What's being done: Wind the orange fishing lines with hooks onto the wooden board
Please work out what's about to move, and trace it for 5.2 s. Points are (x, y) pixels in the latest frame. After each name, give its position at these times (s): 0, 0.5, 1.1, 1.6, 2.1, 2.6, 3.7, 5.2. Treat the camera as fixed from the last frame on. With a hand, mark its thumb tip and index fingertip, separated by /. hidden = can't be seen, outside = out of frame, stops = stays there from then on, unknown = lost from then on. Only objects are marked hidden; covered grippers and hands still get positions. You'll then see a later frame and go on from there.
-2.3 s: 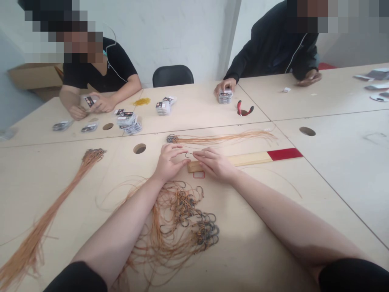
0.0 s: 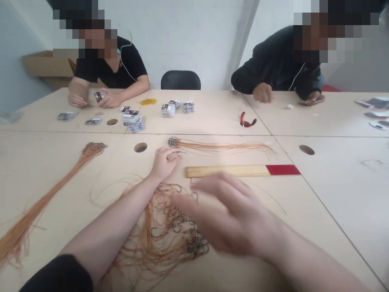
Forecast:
orange fishing line with hook: (204, 157) (206, 158) (215, 148) (218, 148) (218, 147) hidden hidden hidden
left hand: (181, 157)/(180, 151) (181, 157)/(182, 151) (171, 144)/(170, 141) (172, 145)/(170, 142) (166, 147)/(169, 147) (167, 149)/(172, 150) stops

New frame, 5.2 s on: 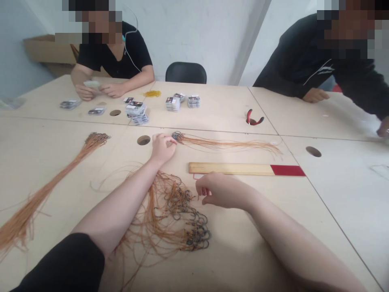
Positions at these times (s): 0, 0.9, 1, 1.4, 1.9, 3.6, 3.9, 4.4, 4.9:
orange fishing line with hook: (192, 200) (194, 202) (192, 204) (213, 199) (228, 184) (300, 131) (222, 171) (204, 173) (203, 172)
left hand: (173, 144)/(177, 145) (171, 150)/(174, 151) (170, 151)/(175, 150) (172, 150)/(175, 150) (173, 150)/(176, 151) (173, 151)/(177, 151) (182, 155)/(184, 156) (198, 174)/(198, 167) (200, 174)/(199, 170)
right hand: (205, 202)/(204, 199) (214, 197)/(206, 205) (214, 199)/(203, 206) (242, 189)/(223, 185) (265, 175)/(252, 169) (365, 126)/(340, 115) (223, 163)/(213, 159) (205, 170)/(199, 166) (203, 174)/(196, 168)

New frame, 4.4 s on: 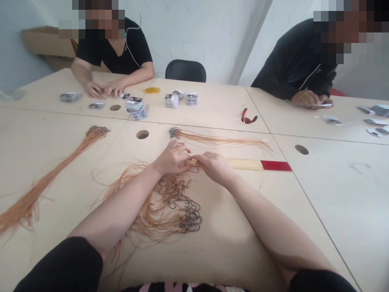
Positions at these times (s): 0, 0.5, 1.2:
left hand: (192, 166)/(192, 160) (194, 166)/(193, 162) (185, 160)/(185, 161)

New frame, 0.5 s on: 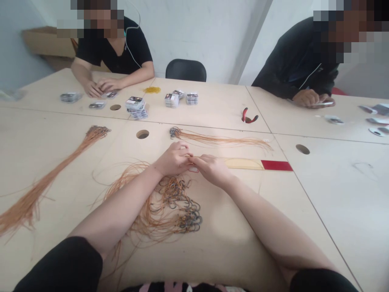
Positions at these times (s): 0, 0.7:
left hand: (194, 166)/(193, 162) (185, 160)/(185, 161)

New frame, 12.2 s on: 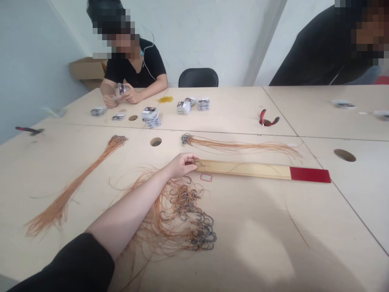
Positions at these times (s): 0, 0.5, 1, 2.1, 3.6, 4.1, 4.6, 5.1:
orange fishing line with hook: (238, 167) (237, 167) (227, 166) (236, 166) stops

